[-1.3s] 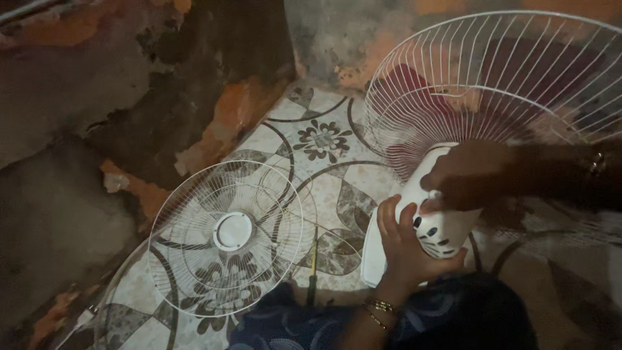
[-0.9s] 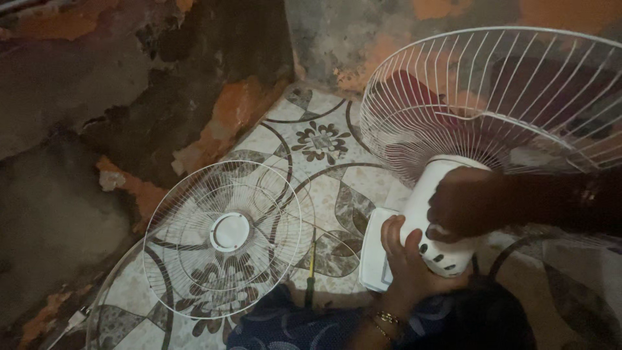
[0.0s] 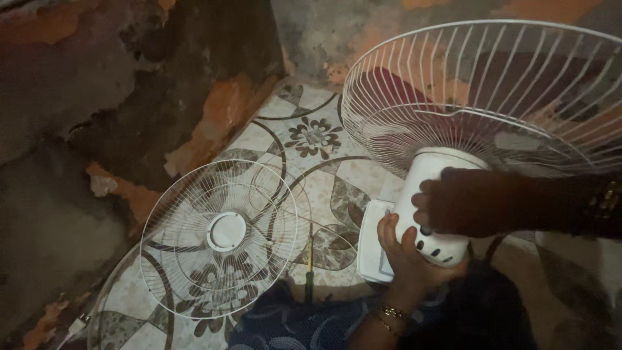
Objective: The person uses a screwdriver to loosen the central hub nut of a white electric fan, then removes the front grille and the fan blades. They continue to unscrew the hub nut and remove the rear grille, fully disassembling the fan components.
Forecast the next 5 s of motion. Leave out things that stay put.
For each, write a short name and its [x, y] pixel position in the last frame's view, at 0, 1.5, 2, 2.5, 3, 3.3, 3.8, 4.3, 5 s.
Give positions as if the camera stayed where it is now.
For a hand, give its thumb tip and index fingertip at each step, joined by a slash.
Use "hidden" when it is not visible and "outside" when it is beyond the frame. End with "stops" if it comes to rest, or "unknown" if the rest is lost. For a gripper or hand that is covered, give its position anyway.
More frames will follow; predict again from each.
white electric fan with maroon blades: [452, 154] [451, 136] [448, 131] [445, 133] [444, 127] [449, 128] [446, 132] [451, 131] [446, 128]
left hand: [466, 252]/[412, 226] [461, 224]/[404, 197] [458, 226]/[403, 198] [458, 220]/[392, 201] [461, 215]/[398, 195] [475, 216]/[403, 195] [466, 218]/[405, 204] [437, 228]/[415, 194] [425, 207]/[435, 186]
right hand: [443, 233]/[428, 217] [412, 202]/[436, 200] [407, 204]/[429, 197] [408, 204]/[421, 200] [422, 214]/[440, 190] [420, 201]/[432, 192] [422, 207]/[437, 200] [421, 211]/[437, 201] [412, 225]/[431, 182]

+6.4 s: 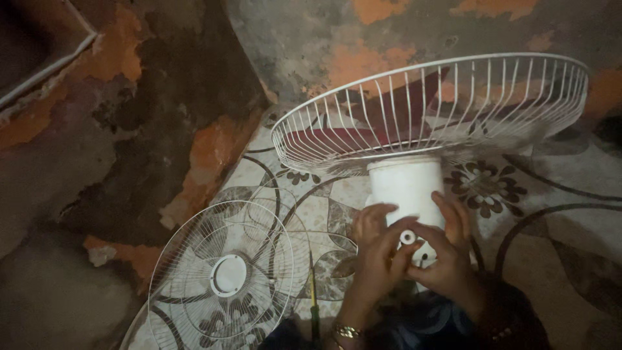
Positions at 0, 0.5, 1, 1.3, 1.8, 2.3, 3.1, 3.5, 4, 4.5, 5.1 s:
white electric fan with maroon blades: [405, 160] [409, 162] [404, 160] [406, 159] [403, 165] [415, 173] [416, 171] [417, 173] [418, 171] [414, 170] [419, 169]
left hand: [415, 246]/[410, 224] [430, 241]/[415, 232] [400, 223]/[388, 196] [413, 188]/[394, 178] [406, 191]/[356, 177] [447, 94]/[395, 117] [440, 92]/[393, 116] [432, 81]/[385, 110] [432, 80]/[386, 110] [435, 75]/[387, 106] [441, 85]/[392, 114]
right hand: [398, 259]/[413, 222] [398, 257]/[452, 193] [444, 204]/[458, 177] [421, 199]/[416, 180] [415, 204]/[414, 178] [412, 193]/[409, 176] [450, 240]/[411, 231] [452, 245]/[417, 234] [468, 236]/[426, 233] [466, 228]/[426, 229] [461, 237]/[421, 226]

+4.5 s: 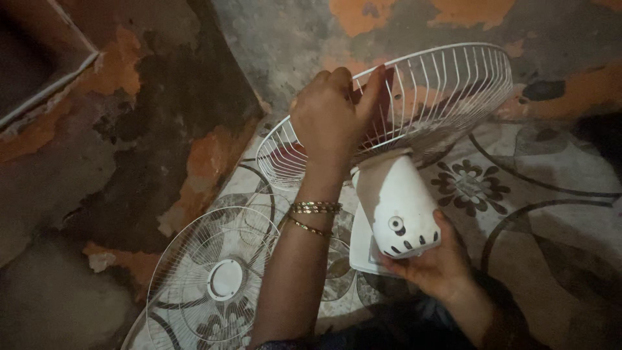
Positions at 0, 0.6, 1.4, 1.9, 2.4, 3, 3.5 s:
white electric fan with maroon blades: [383, 157] [389, 158] [392, 173] [387, 164] [388, 170] [381, 171] [371, 175]
left hand: [383, 71]/[349, 100] [387, 79]/[352, 106] [375, 135]/[350, 149] [371, 118]/[344, 133] [372, 116]/[344, 137] [343, 125]/[321, 147] [332, 142]/[315, 162]
right hand: [437, 211]/[406, 216] [436, 221]/[404, 215] [448, 220]/[418, 220] [447, 204]/[429, 203] [403, 240]/[407, 229] [399, 245]/[403, 236] [398, 247]/[399, 241]

